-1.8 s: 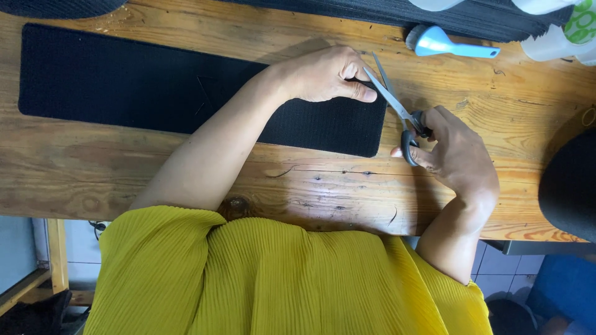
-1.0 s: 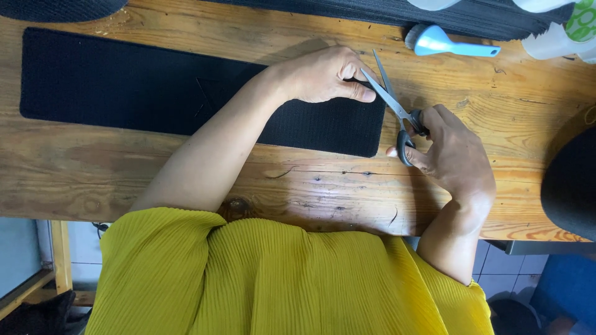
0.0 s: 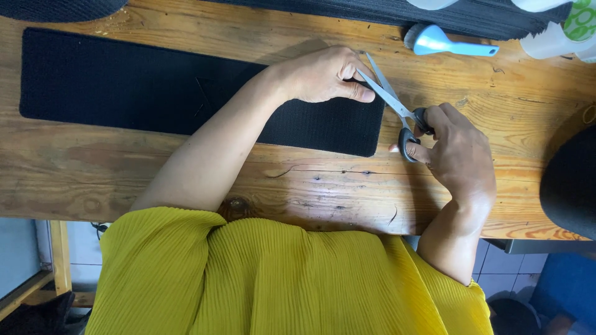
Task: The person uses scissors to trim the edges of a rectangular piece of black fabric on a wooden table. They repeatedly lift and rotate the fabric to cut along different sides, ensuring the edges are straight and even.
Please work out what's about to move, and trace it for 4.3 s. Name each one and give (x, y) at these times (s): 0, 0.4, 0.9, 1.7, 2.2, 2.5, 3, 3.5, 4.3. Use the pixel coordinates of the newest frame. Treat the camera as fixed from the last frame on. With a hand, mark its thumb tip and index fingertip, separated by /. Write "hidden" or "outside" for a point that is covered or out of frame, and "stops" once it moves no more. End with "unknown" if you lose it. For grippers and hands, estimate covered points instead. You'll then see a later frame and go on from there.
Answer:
black rectangular fabric strip: (200, 95) (199, 95) (200, 95) (199, 95) (202, 98) (201, 98) (210, 102) (216, 115) (171, 144)
black-handled scissors: (399, 109) (424, 101) (402, 110) (434, 86) (440, 87) (434, 85) (431, 80) (426, 89) (353, 102)
left hand: (374, 101)/(383, 103) (374, 101)/(373, 104) (374, 101)/(383, 101) (373, 100)/(383, 90) (377, 96)/(374, 104) (377, 94)/(373, 100) (380, 90)/(346, 83) (385, 77)/(356, 83) (329, 96)/(324, 91)
right hand: (394, 144)/(424, 134) (416, 137)/(439, 135) (401, 147)/(424, 135) (426, 121)/(438, 125) (430, 120)/(434, 128) (424, 116)/(424, 127) (414, 123)/(411, 127) (380, 127)/(412, 116) (343, 126)/(368, 119)

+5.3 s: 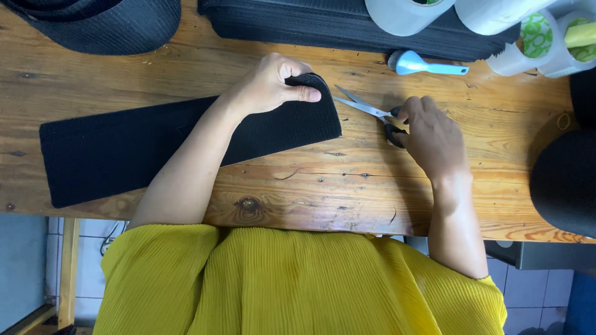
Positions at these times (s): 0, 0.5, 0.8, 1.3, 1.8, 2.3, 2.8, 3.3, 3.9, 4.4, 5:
black rectangular fabric strip: (191, 139) (194, 137) (193, 136) (196, 136) (198, 136) (198, 137) (198, 135) (212, 150) (224, 169) (223, 172) (224, 175)
left hand: (321, 98)/(315, 96) (322, 95)/(297, 95) (321, 95)/(295, 94) (321, 87)/(289, 88) (323, 86)/(287, 86) (323, 84)/(301, 86) (322, 80)/(324, 67) (326, 76)/(320, 74) (322, 83)/(314, 87) (320, 83)/(310, 86) (337, 97)/(362, 82)
right hand: (394, 133)/(405, 118) (334, 134)/(337, 136) (330, 134)/(335, 138) (330, 132)/(336, 139) (329, 134)/(337, 139) (328, 133)/(337, 135) (329, 124)/(337, 128) (338, 120)/(346, 126) (341, 122)/(348, 126) stops

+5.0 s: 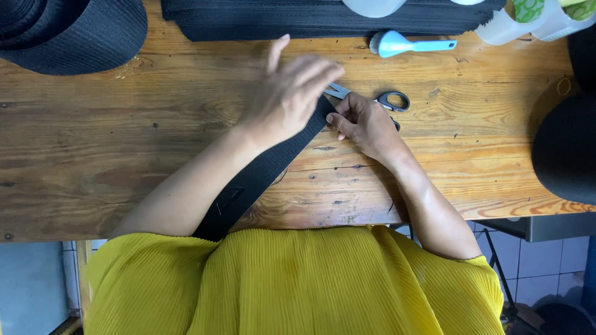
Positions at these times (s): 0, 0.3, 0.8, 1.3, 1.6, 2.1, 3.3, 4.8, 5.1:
black-handled scissors: (363, 100) (363, 100) (363, 100) (363, 100) (365, 101) (374, 93) (351, 119) (334, 124) (334, 122)
left hand: (320, 90)/(342, 71) (332, 104)/(328, 96) (331, 106)/(324, 100) (331, 105)/(326, 98) (331, 104)/(326, 95) (327, 101)/(324, 94) (317, 95)/(318, 92) stops
right hand: (328, 117)/(337, 122) (329, 116)/(338, 119) (337, 114)/(336, 108) (349, 107)/(350, 103) (381, 105)/(389, 92) (395, 127)/(406, 102) (339, 158)/(350, 135) (322, 164)/(351, 146) (321, 160)/(349, 144)

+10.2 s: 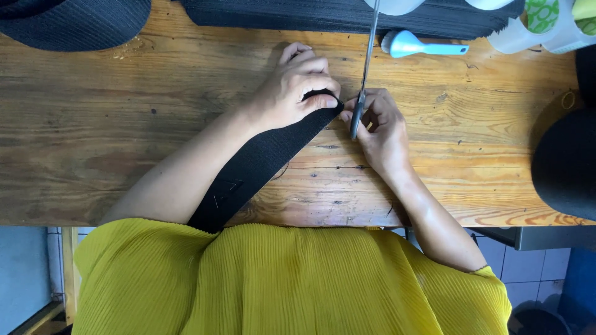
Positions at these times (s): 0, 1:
black-handled scissors: (363, 82) (364, 131)
right hand: (343, 114)/(350, 110) (343, 166)/(354, 155)

